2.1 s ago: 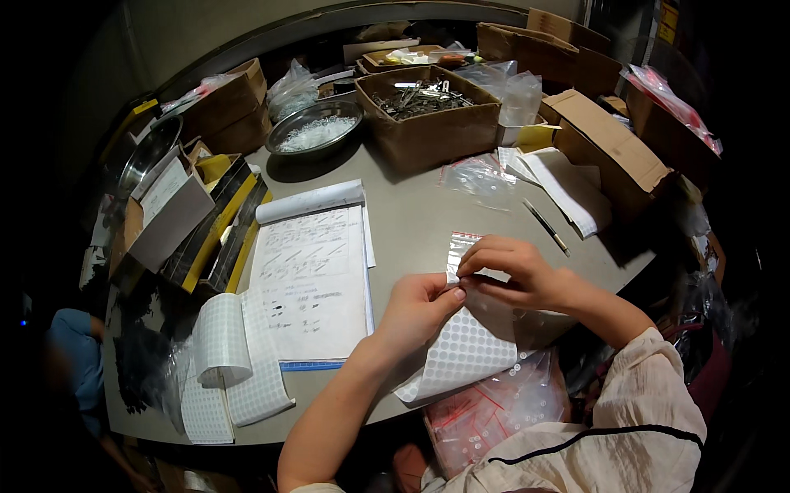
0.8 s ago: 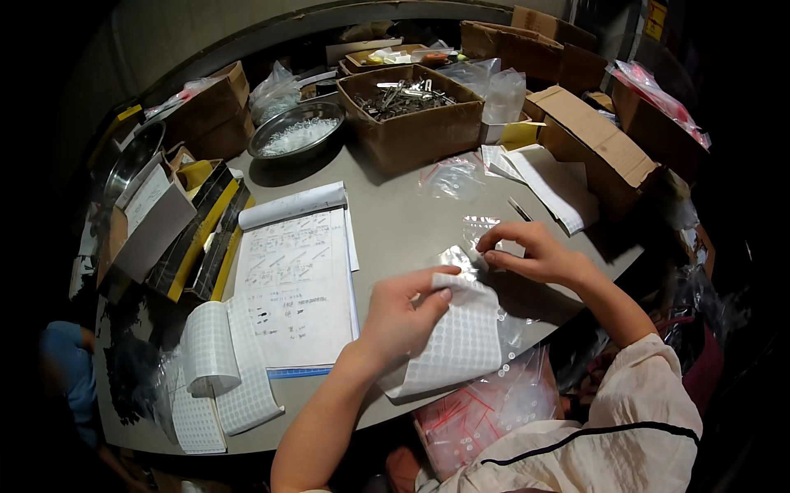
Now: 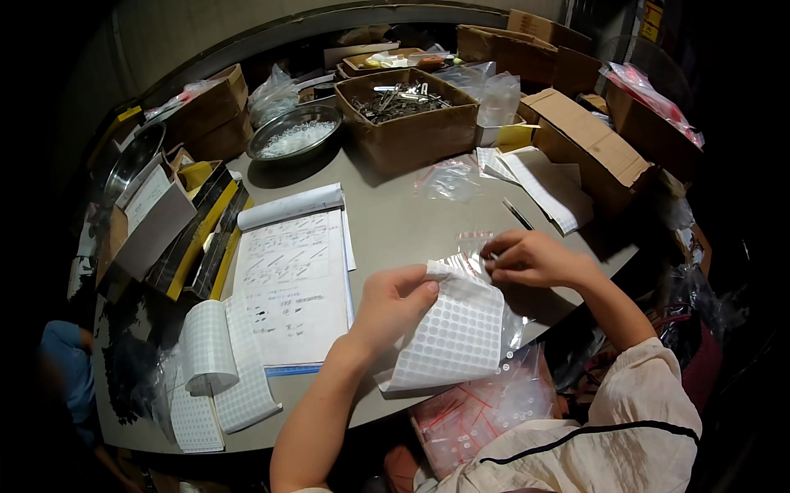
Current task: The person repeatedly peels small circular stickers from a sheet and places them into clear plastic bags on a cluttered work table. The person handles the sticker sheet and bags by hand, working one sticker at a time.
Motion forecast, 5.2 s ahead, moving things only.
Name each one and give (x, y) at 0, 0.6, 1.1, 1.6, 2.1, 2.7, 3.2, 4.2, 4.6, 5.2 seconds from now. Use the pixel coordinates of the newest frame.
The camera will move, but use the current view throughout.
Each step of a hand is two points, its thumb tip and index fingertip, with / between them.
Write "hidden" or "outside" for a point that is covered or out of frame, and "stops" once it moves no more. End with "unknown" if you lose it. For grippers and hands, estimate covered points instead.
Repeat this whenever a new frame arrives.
white sheet of round stickers: (452, 333) (447, 332) (451, 328) (445, 317) (449, 323) (448, 323) (449, 328) (445, 321) stops
small clear zip bag: hidden hidden hidden (443, 183) (466, 233) (464, 255) hidden hidden hidden hidden
small clear zip bag: hidden hidden hidden hidden (447, 198) (447, 198) (447, 198) (442, 235) stops
left hand: (439, 290)/(448, 283) (441, 286)/(447, 282) (439, 287)/(445, 287) (434, 280)/(438, 269) (436, 284)/(440, 277) (435, 285)/(442, 280) (439, 290)/(446, 286) (433, 281)/(441, 274) stops
right hand: (500, 275)/(498, 269) (470, 281)/(466, 263) (461, 266)/(457, 262) (464, 189)/(465, 186) (494, 226)/(490, 216) (501, 281)/(497, 275) (472, 279)/(463, 263) (479, 246)/(470, 235) (474, 269)/(466, 256) (461, 223)/(459, 216)

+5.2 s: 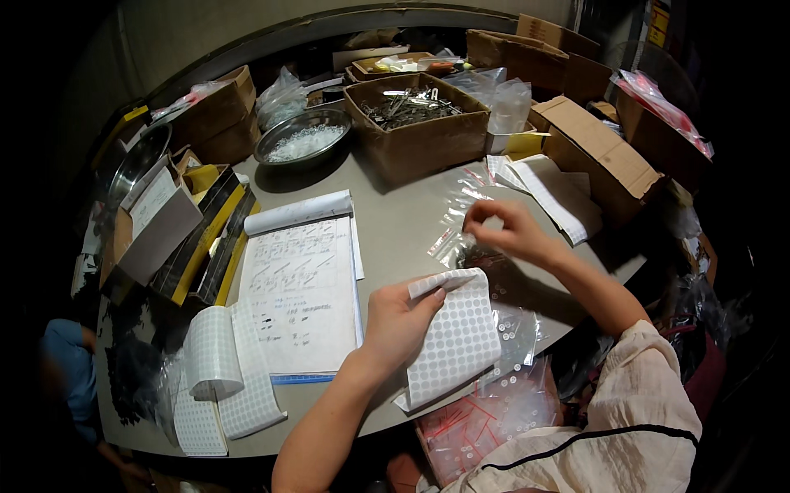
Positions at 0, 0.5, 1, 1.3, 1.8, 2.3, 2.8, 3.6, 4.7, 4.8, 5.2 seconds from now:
white sheet of round stickers: (452, 333) (450, 333) (452, 338) (450, 339) (450, 335) (451, 325) (447, 328) (446, 332) (329, 244) (312, 244) (287, 252)
bunch of clear zip bags: (513, 324) (513, 324) (513, 324) (513, 324) (513, 324) (513, 324) (513, 324) (513, 324) (513, 324) (499, 300) (518, 348)
small clear zip bag: (462, 212) (481, 241) (489, 238) (489, 238) (489, 238) hidden hidden hidden hidden hidden hidden
small clear zip bag: hidden (468, 185) (468, 185) (468, 185) (468, 185) (461, 195) (458, 232) (458, 232) (458, 232) hidden hidden
small clear zip bag: hidden hidden hidden hidden hidden hidden (476, 175) (476, 175) (466, 192) (465, 210) hidden
left hand: (443, 296)/(453, 280) (440, 290)/(447, 280) (442, 297)/(449, 287) (439, 294)/(445, 282) (439, 293)/(446, 280) (434, 283)/(440, 271) (435, 289)/(441, 278) (435, 289)/(439, 279) (291, 227)/(298, 215) (267, 226)/(278, 215) (245, 246)/(223, 255)
right hand: (472, 234)/(469, 226) (496, 253)/(491, 248) (487, 290)/(482, 269) (490, 282)/(486, 268) (483, 267)/(481, 259) (464, 192)/(465, 187) (492, 256)/(479, 244) (486, 263)/(479, 256) (458, 214)/(449, 196) (461, 245)/(445, 223) (464, 310)/(445, 280)

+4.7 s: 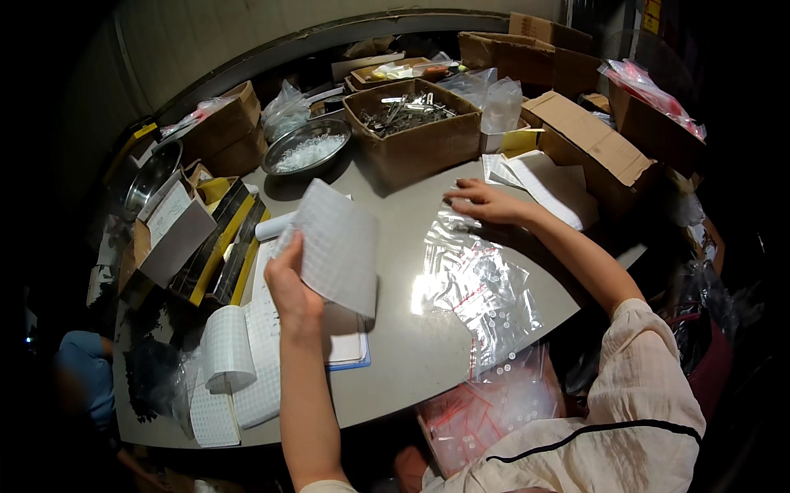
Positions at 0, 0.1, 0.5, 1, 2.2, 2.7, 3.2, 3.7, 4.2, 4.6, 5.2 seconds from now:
white sheet of round stickers: (333, 246) (319, 248) (297, 257) (297, 265) stops
black and yellow box of zip bags: (489, 409) (489, 409) (489, 409) (489, 409) (482, 404) (453, 467) (461, 313) (451, 240) (455, 245) stops
bunch of clear zip bags: (484, 286) (484, 289) (471, 318) (468, 335) (489, 404) hidden hidden hidden hidden hidden hidden
small clear zip bag: (462, 191) (460, 208) hidden hidden hidden hidden hidden hidden hidden hidden hidden
left hand: (296, 232)/(303, 221) (275, 232)/(285, 222) (256, 252)/(236, 261) (463, 353)/(446, 285) (511, 442)/(511, 396) (477, 487)/(470, 448) (500, 335)/(502, 282) (490, 232)/(475, 193) (372, 286)/(372, 270) (273, 381)/(268, 368) (229, 341)/(219, 336)
right hand: (455, 212)/(447, 196) (459, 242)/(443, 223) (459, 303)/(442, 275) (482, 337)/(467, 307) (536, 407)/(522, 370) (523, 453)/(491, 391) (626, 331)/(606, 297) unknown

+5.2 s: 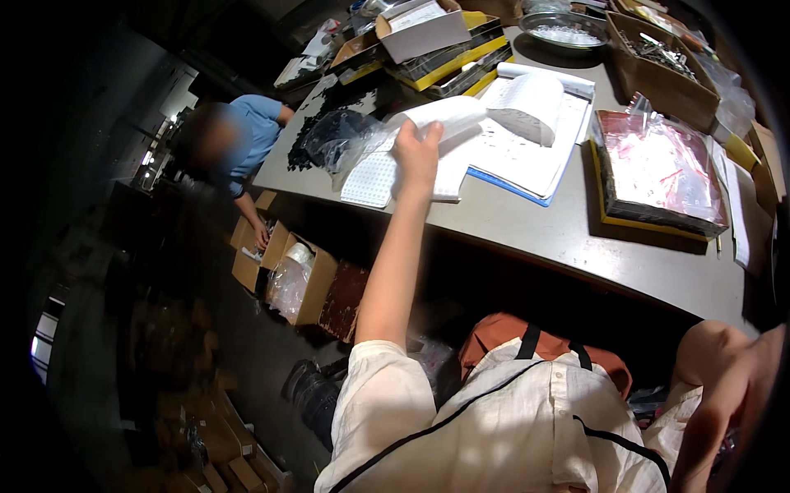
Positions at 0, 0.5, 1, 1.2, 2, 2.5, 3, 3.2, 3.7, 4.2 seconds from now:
curled white sticker sheet: (438, 121) (532, 218) (514, 184) (549, 199) (536, 249) (531, 215) (588, 115) (623, 107) (597, 84) (594, 79)
flat white sticker sheet: (444, 170) (444, 170) (444, 170) (444, 170) (447, 148) (453, 121) (537, 124) (576, 127) (529, 118) (519, 110)
left hand: (437, 125)/(429, 118) (490, 214)/(492, 164) (488, 244)/(499, 245) (467, 220)/(454, 192) (457, 210)/(456, 170) (463, 182)/(460, 147) (543, 191)/(560, 121) (551, 156)/(519, 106) (507, 122)/(510, 119) (458, 127)/(469, 122)

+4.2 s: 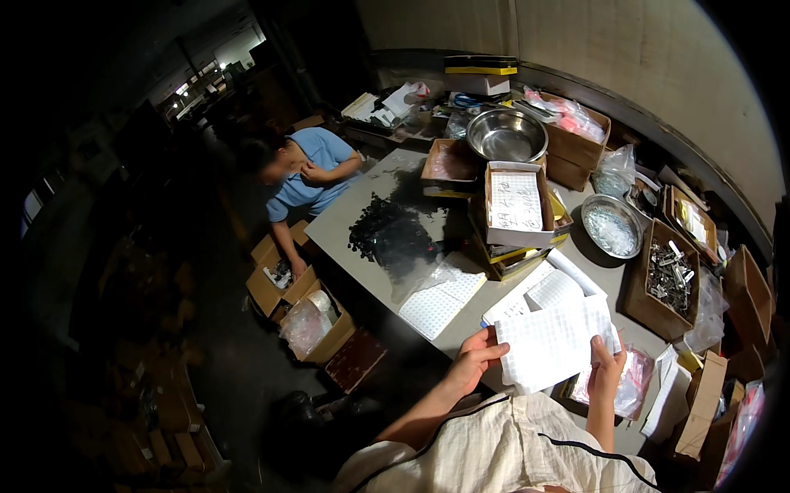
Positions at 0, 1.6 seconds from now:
left hand: (507, 345)/(512, 329) (551, 369)/(543, 360)
right hand: (595, 338)/(599, 324) (648, 435)/(639, 432)

